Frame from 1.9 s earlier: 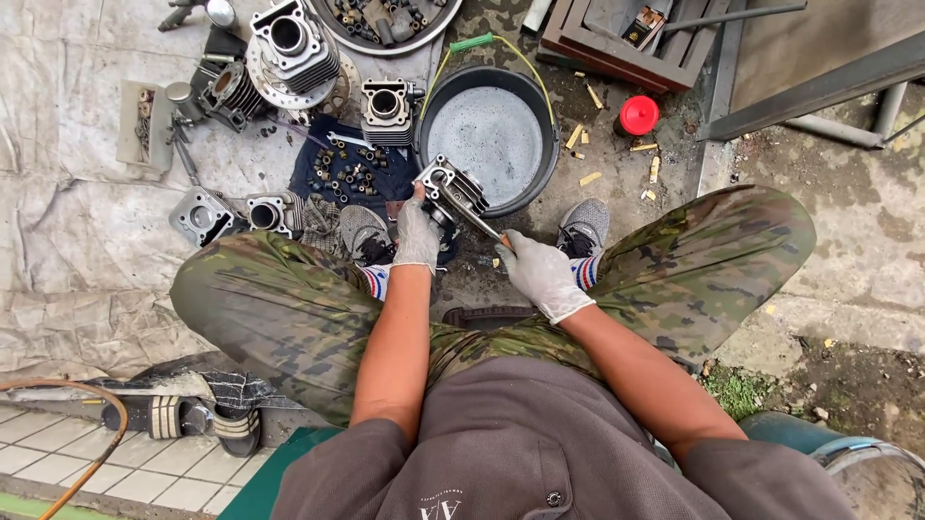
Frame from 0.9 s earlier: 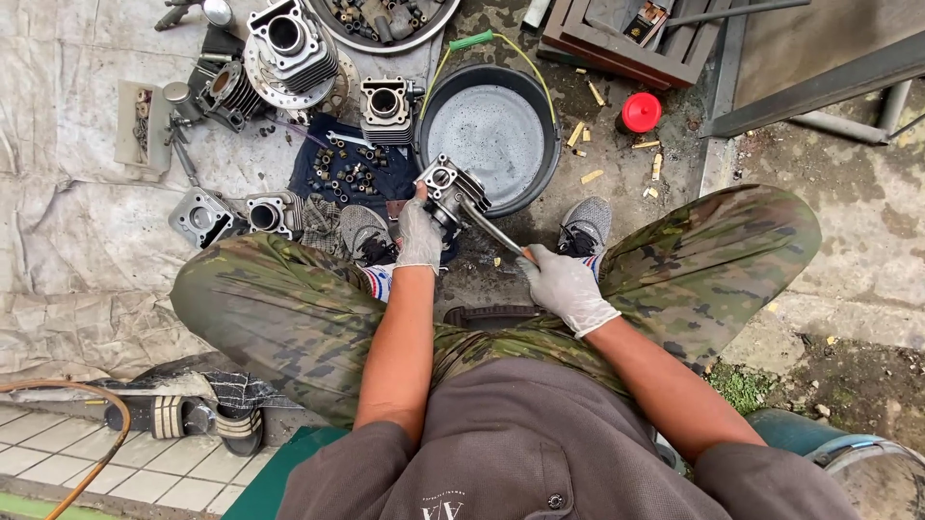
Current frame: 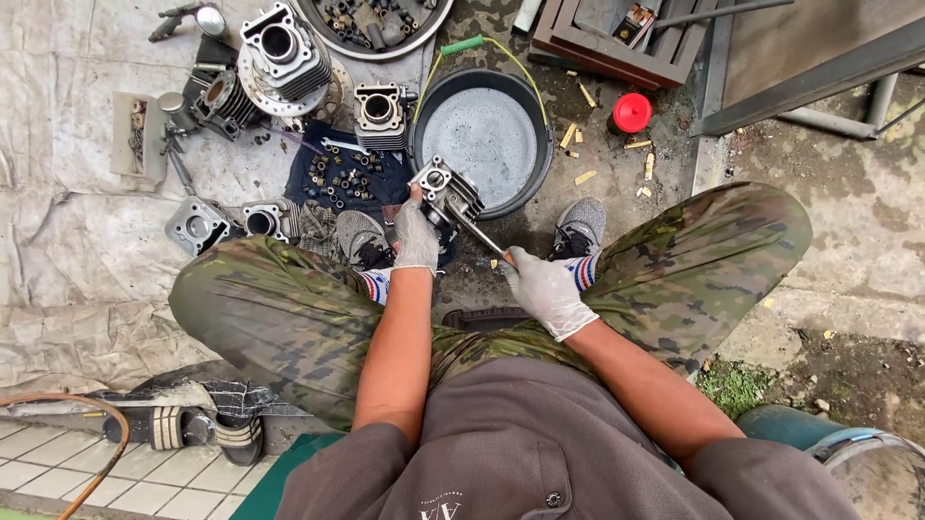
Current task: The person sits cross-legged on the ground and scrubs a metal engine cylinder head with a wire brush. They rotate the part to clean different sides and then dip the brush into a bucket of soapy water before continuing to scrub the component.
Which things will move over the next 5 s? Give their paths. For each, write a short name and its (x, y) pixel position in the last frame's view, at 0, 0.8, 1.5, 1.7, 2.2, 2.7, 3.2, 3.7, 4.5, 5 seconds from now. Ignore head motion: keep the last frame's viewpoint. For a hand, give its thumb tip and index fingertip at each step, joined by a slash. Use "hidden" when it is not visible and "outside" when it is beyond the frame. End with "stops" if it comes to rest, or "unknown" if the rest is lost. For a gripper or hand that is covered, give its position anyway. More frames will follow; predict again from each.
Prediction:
wire brush with orange handle: (486, 240) (478, 221) (483, 223) (487, 218) (483, 232) (500, 227) (498, 220) (488, 215) (462, 193) (463, 191)
left hand: (413, 190)/(419, 195) (417, 186)/(424, 194) (416, 188)/(422, 194) (416, 185)/(422, 191) (414, 185)/(421, 189) (419, 185)/(421, 188) (408, 185)/(395, 195) (422, 184)/(416, 192) (428, 174)/(418, 184) (420, 177)/(413, 187)
right hand: (508, 264)/(510, 254) (498, 247)/(501, 239) (495, 247)/(504, 246) (501, 240)/(509, 240) (505, 257)/(510, 246) (521, 257)/(525, 246) (521, 251)/(525, 238) (515, 249)/(514, 221) (481, 232)/(488, 217) (482, 229)/(488, 218)

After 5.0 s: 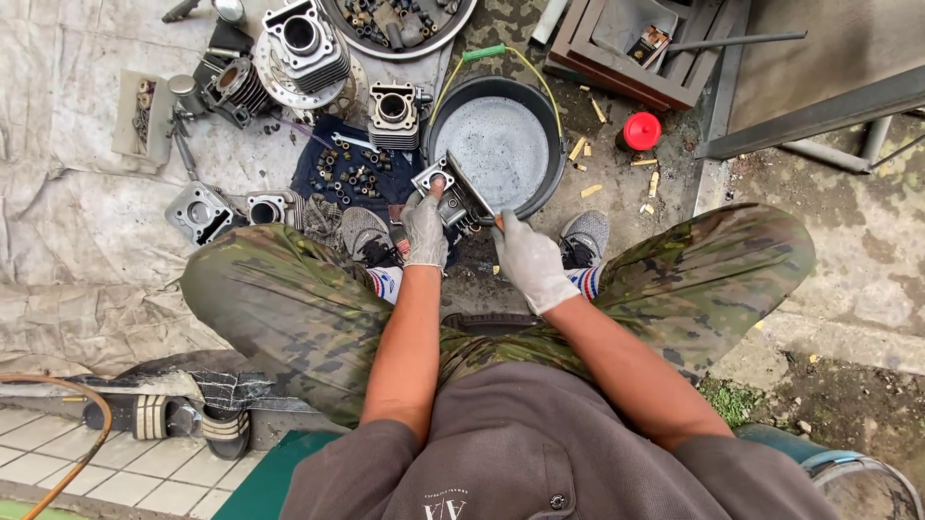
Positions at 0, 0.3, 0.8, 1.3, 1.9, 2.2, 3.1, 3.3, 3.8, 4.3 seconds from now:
wire brush with orange handle: (478, 198) (487, 207) (479, 201) (480, 197) (483, 207) (497, 227) (511, 189) (506, 201) (493, 217) (487, 210)
left hand: (434, 181)/(425, 191) (433, 183)/(426, 192) (438, 178)/(426, 188) (433, 181)/(425, 191) (441, 176)/(433, 184) (444, 171)/(433, 181) (446, 175)/(440, 179) stops
right hand: (495, 236)/(501, 226) (504, 245)/(511, 235) (495, 239)/(501, 231) (495, 235)/(501, 228) (498, 244)/(505, 241) (521, 267)/(525, 254) (520, 212)/(527, 207) (518, 233)/(524, 219) (510, 248)/(516, 229) (504, 243)/(510, 230)

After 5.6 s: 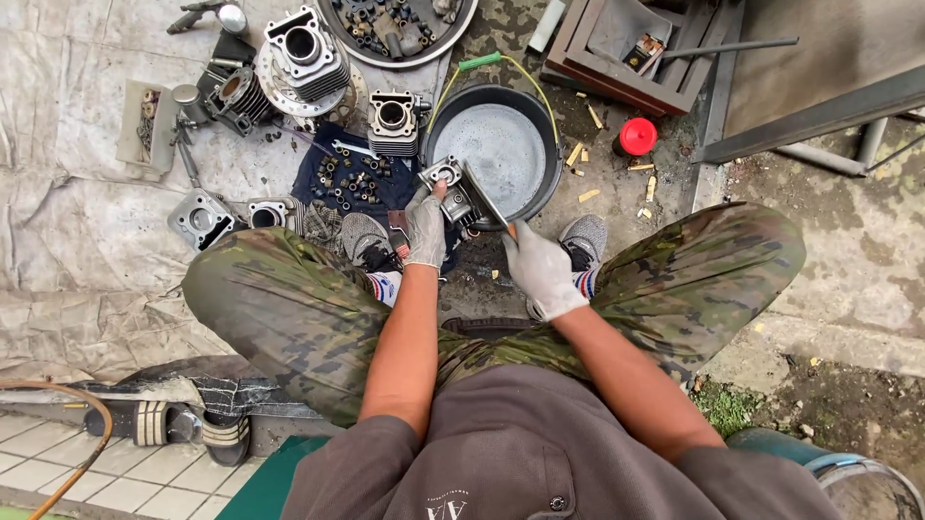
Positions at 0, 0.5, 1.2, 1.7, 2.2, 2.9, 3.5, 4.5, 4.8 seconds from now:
wire brush with orange handle: (493, 209) (494, 202) (503, 227) (500, 218) (499, 219) (478, 197) (484, 217) (471, 203) (484, 223)
right hand: (503, 241)/(509, 231) (504, 230)/(512, 225) (519, 256)/(526, 247) (517, 248)/(525, 233) (517, 252)/(524, 241) (495, 233)/(501, 223) (502, 252)/(507, 244) (488, 242)/(499, 242) (496, 262)/(507, 262)

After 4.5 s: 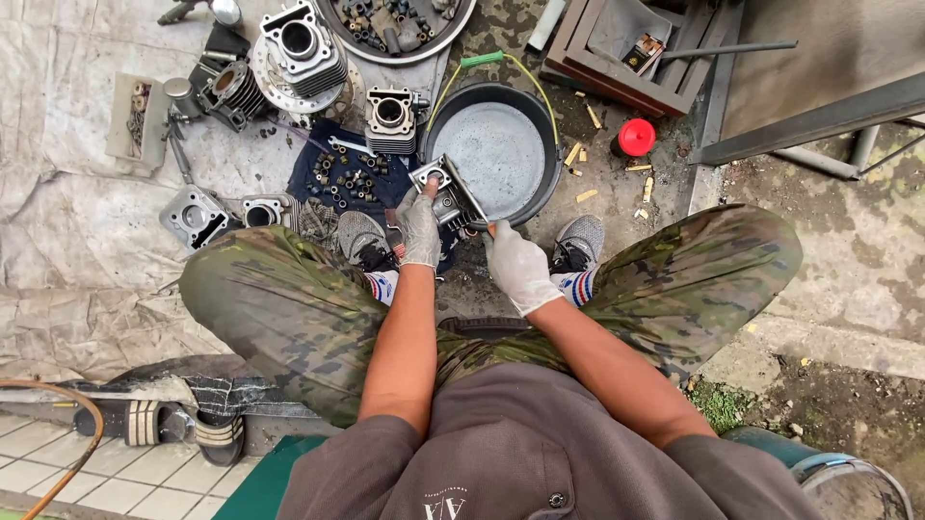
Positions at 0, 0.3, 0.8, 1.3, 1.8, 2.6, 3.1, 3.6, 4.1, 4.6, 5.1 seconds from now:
wire brush with orange handle: (473, 202) (485, 223) (480, 212) (476, 212) (488, 226) (500, 247) (489, 216) (492, 226) (490, 223) (486, 204) (485, 199)
right hand: (489, 242)/(499, 242) (496, 262)/(507, 263) (491, 250)/(503, 251) (489, 251)/(499, 251) (506, 264)/(514, 260) (518, 278)/(530, 278) (499, 248)/(509, 251) (504, 264)/(516, 267) (501, 260)/(513, 265) (493, 239)/(506, 245) (492, 231)/(506, 238)

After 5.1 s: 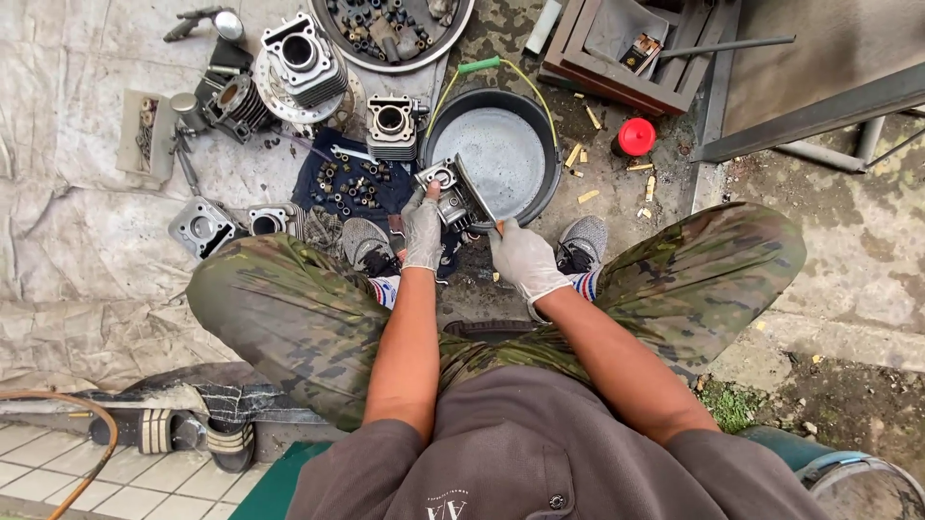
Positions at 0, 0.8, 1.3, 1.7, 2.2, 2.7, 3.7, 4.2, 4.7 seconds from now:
finned metal engine cylinder head: (449, 199) (450, 198) (445, 197) (470, 216) (463, 213) (463, 209) (469, 212) (468, 204) (468, 218)
wire brush with orange handle: (481, 202) (483, 213) (502, 233) (507, 183) (498, 180) (499, 174) (498, 169) (499, 160) (482, 165)
left hand: (437, 181)/(434, 182) (437, 181)/(434, 182) (436, 172)/(435, 181) (462, 193)/(436, 205) (442, 188)/(430, 199) (449, 197)/(448, 195) (453, 192)/(444, 199) (455, 194)/(454, 200) (438, 209)/(434, 215)
right hand: (489, 234)/(504, 241) (498, 250)/(509, 253) (519, 262)/(527, 260) (511, 221)/(519, 220) (496, 225)/(508, 221) (489, 219)/(502, 218) (494, 212)/(506, 203) (498, 206)/(512, 194) (485, 208)/(498, 195)

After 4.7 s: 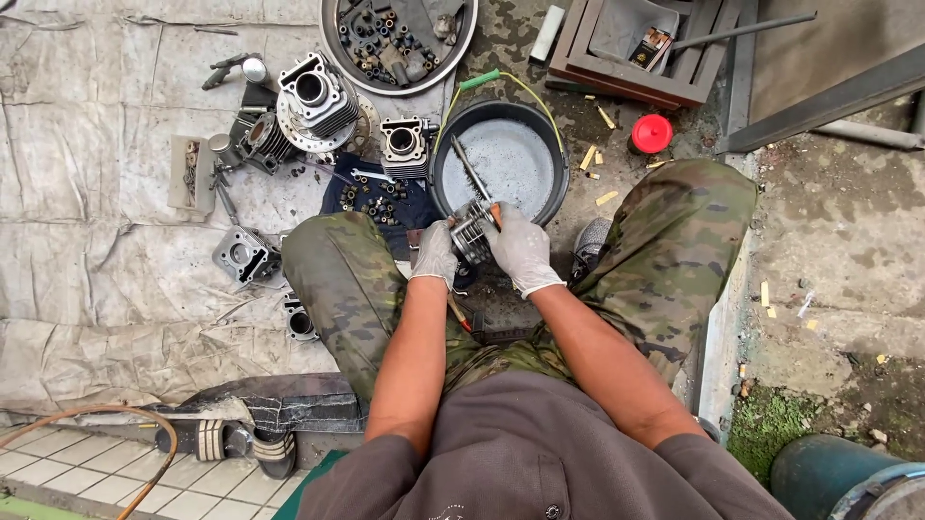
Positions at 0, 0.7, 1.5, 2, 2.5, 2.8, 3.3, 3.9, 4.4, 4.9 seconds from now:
wire brush with orange handle: (477, 179) (483, 169) (503, 180) (509, 201) (497, 199) (484, 220) (470, 209) (469, 194) (482, 208) (478, 222)
left hand: (444, 224)/(443, 229) (470, 205)/(451, 203) (464, 213)/(449, 207) (466, 209)/(452, 206) (468, 205)/(454, 204) (469, 203)/(455, 204) (467, 206)/(459, 204) (468, 209)/(460, 208) (456, 206)/(460, 201) (451, 211)/(452, 207)
right hand: (482, 221)/(497, 207) (483, 208)/(500, 199) (501, 213)/(511, 209) (512, 221)/(519, 217) (509, 225)/(510, 203) (501, 241)/(501, 221) (480, 241)/(482, 221) (487, 231)/(488, 205) (500, 255)/(502, 225) (498, 267)/(499, 238)

